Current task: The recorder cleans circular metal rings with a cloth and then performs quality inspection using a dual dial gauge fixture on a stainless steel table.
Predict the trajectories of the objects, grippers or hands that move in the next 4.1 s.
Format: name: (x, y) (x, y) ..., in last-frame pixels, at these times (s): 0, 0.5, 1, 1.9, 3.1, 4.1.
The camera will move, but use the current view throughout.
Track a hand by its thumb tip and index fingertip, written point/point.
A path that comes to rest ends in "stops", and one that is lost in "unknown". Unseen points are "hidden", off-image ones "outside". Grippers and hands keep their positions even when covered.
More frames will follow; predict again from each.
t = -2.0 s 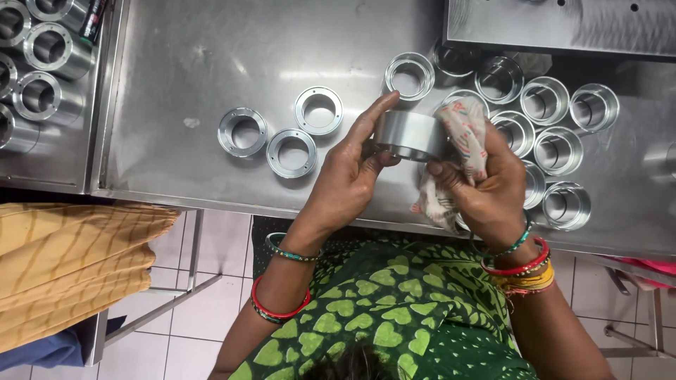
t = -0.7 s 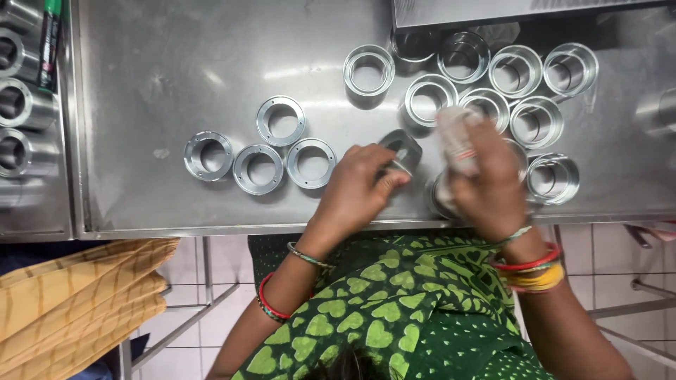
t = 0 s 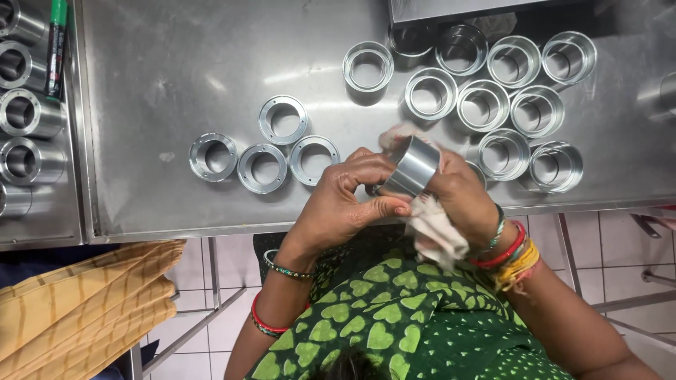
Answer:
white patterned cloth: (431, 216) (447, 145) (438, 151) (477, 150) (436, 173) (469, 190)
steel ring: (213, 156) (213, 156) (213, 156) (148, 145) (141, 128) (141, 128)
steel ring: (283, 119) (283, 119) (283, 119) (236, 105) (202, 62) (202, 62)
steel ring: (314, 159) (314, 159) (314, 159) (236, 198) (213, 163) (213, 163)
steel ring: (411, 168) (379, 146) (354, 135) (252, 152) (223, 111) (223, 111)
steel ring: (474, 175) (474, 175) (474, 175) (474, 175) (433, 193) (417, 177)
left hand: (408, 214)/(410, 194) (370, 164)/(367, 107) (338, 119)/(336, 100) (242, 142)/(234, 107) (421, 237)/(422, 217) (407, 191)/(412, 136)
right hand: (420, 177)/(401, 138) (409, 174)/(425, 115) (411, 155)/(417, 118) (458, 149)/(465, 124) (443, 205)/(416, 163) (438, 207)/(447, 160)

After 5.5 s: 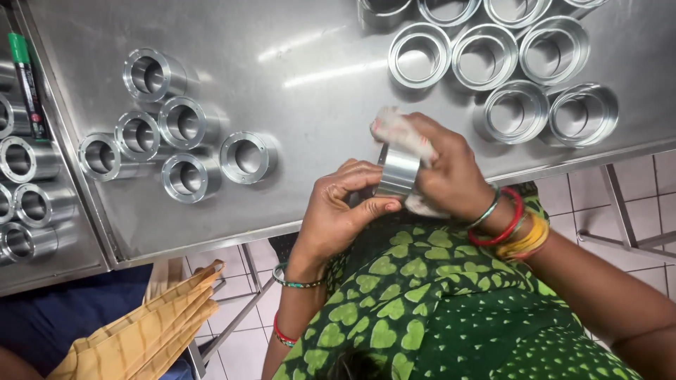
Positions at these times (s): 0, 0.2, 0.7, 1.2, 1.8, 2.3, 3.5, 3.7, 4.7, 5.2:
white patterned cloth: (405, 137) (405, 149) (429, 148) (435, 139) (455, 146) (434, 136) (443, 142) (422, 158) (438, 158) (409, 149)
steel ring: (398, 171) (398, 179) (393, 164) (375, 139) (267, 105) (226, 112) stops
steel ring: (419, 55) (419, 55) (419, 55) (419, 55) (419, 55) (357, 143) (381, 143) (368, 148) (263, 146) (263, 146)
steel ring: (384, 6) (384, 6) (384, 6) (384, 6) (384, 6) (384, 6) (384, 6) (384, 6) (365, 45) (400, 175)
left hand: (400, 206)/(398, 184) (404, 210)/(404, 186) (409, 204)/(397, 179) (384, 155)/(358, 83) (288, 121)/(294, 83) (371, 173)/(365, 154) (373, 170)/(366, 108) (364, 162)/(351, 110) (359, 87)/(372, 66) (399, 215)/(397, 190)
right hand: (403, 164)/(386, 121) (410, 185)/(377, 145) (414, 164)/(396, 129) (403, 171)/(410, 111) (433, 156)/(439, 118) (440, 156)/(445, 101) (412, 174)/(425, 116) (398, 184)/(404, 133) (421, 170)/(419, 134) (400, 176)/(379, 139)

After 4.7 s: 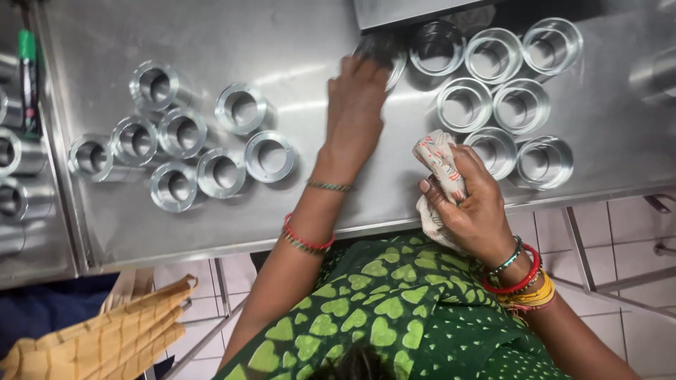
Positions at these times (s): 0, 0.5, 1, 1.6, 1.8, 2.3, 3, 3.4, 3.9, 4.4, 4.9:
white patterned cloth: (440, 174) (414, 163) (428, 215) (450, 161) (450, 159) (541, 139) (461, 150) (417, 194) (430, 215) (436, 159) (512, 132)
steel ring: (380, 61) (405, 185) (408, 177) (368, 169) (369, 165) (328, 145) (317, 110) stops
steel ring: (490, 153) (490, 153) (490, 153) (490, 153) (490, 153) (490, 153) (378, 154) (400, 181) (412, 182) (384, 152) (343, 188)
left hand: (370, 100)/(385, 82) (398, 226)/(399, 201) (412, 219)/(410, 202) (379, 175)/(367, 109) (387, 182)/(369, 105) (320, 127)/(331, 119) (387, 191)/(385, 174) (396, 225)/(398, 201) (412, 229)/(408, 205) (377, 177)/(367, 105) (335, 178)/(345, 163)
right hand: (423, 184)/(424, 150) (402, 188)/(386, 151) (414, 185)/(397, 152) (418, 195)/(428, 143) (419, 181)/(435, 132) (512, 142)/(529, 120) (449, 171)/(462, 123) (400, 188)/(384, 150) (411, 188)/(391, 159) (406, 182)/(415, 125) (487, 138)/(497, 101)

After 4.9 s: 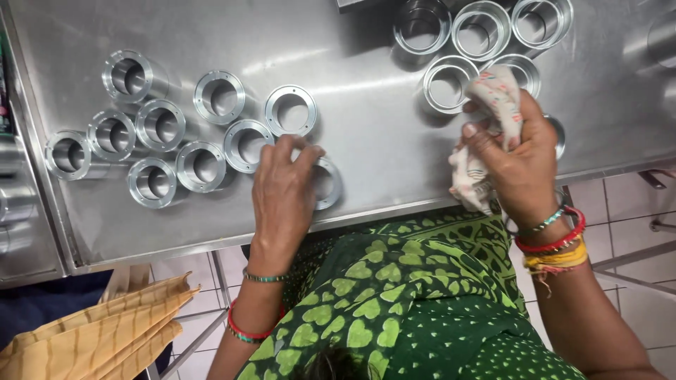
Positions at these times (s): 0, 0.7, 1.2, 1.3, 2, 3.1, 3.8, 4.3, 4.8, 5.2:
white patterned cloth: (489, 121) (482, 130) (394, 144) (374, 162) (428, 140) (571, 105) (397, 156) (431, 156) (467, 144) (579, 123)
steel ring: (321, 183) (293, 181) stops
steel ring: (451, 84) (405, 139) (380, 166) (364, 175) (372, 133) (321, 131) stops
steel ring: (555, 137) (555, 137) (555, 137) (555, 137) (555, 137) (486, 159) (389, 186) (379, 175) (388, 162) (361, 173)
left hand: (314, 173)/(323, 156) (411, 177)/(409, 157) (384, 199)/(383, 175) (394, 196)/(391, 179) (368, 155)/(359, 90) (462, 191)/(469, 182) (394, 208)/(397, 193) (393, 203)/(380, 178) (372, 146)/(374, 110) (373, 167)/(372, 164)
right hand: (464, 128)/(474, 90) (466, 137)/(481, 95) (392, 173)/(370, 127) (384, 175)/(368, 137) (396, 166)/(411, 112) (535, 112)/(573, 64) (399, 172)/(393, 126) (417, 172)/(413, 131) (436, 165)/(448, 118) (545, 129)/(571, 91)

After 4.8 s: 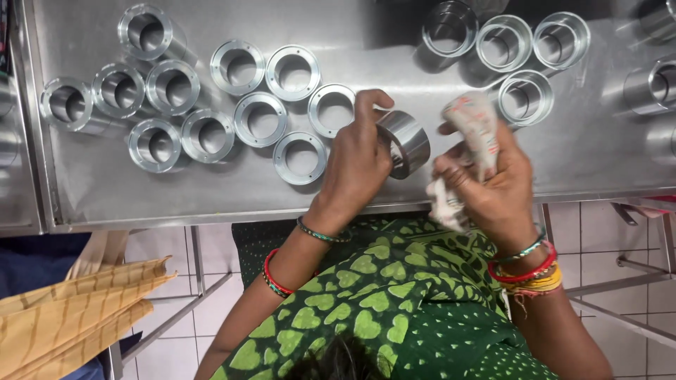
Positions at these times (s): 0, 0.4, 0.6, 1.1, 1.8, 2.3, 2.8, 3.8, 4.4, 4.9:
white patterned cloth: (471, 142) (578, 134) (597, 132) (474, 142) (434, 217) (479, 143) (507, 154) (461, 144) (481, 156) (528, 139)
steel ring: (401, 144) (367, 153) (350, 158) stops
steel ring: (524, 98) (524, 98) (524, 98) (454, 142) (434, 156) (423, 123) (408, 107) (382, 80) stops
steel ring: (450, 30) (450, 30) (450, 30) (450, 30) (450, 30) (450, 30) (450, 30) (460, 162) (431, 143) (428, 152)
left hand: (374, 136)/(381, 99) (373, 157)/(372, 155) (459, 151)/(467, 134) (445, 174)/(438, 156) (419, 207)/(421, 181) (409, 147)/(409, 63) (380, 84)/(391, 72) (441, 190)/(445, 169) (408, 176)/(415, 124) (403, 142)/(421, 116)
right hand: (439, 160)/(455, 115) (545, 137)/(573, 103) (561, 133)/(594, 105) (475, 166)/(487, 114) (430, 173)/(418, 138) (438, 163)/(462, 105) (484, 152)/(495, 122) (445, 172)/(441, 127) (442, 173)/(463, 124) (491, 144)/(517, 106)

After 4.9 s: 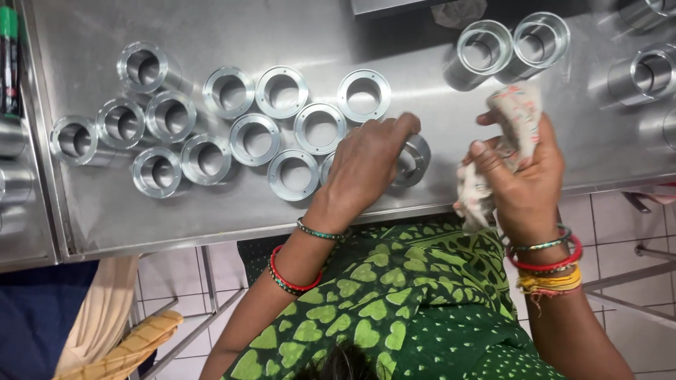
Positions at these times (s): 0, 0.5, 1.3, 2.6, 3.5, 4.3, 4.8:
white patterned cloth: (509, 137) (517, 143) (441, 154) (559, 151) (467, 200) (491, 146) (495, 141)
steel ring: (408, 159) (376, 140) stops
steel ring: (484, 49) (484, 49) (428, 169) hidden (409, 96) stops
steel ring: (540, 40) (540, 40) (540, 40) (540, 40) (466, 156) (439, 133) (456, 135)
left hand: (391, 149)/(405, 123) (445, 106)/(479, 68) (429, 197)/(431, 180) (427, 93)/(435, 85) (456, 194)/(459, 165) (421, 157)/(423, 93) (425, 158)/(431, 94)
right hand: (473, 146)/(495, 107) (492, 147)/(509, 110) (431, 176)/(428, 133) (532, 150)/(552, 119) (462, 151)/(454, 129) (456, 162)/(477, 118) (452, 157)/(484, 126)

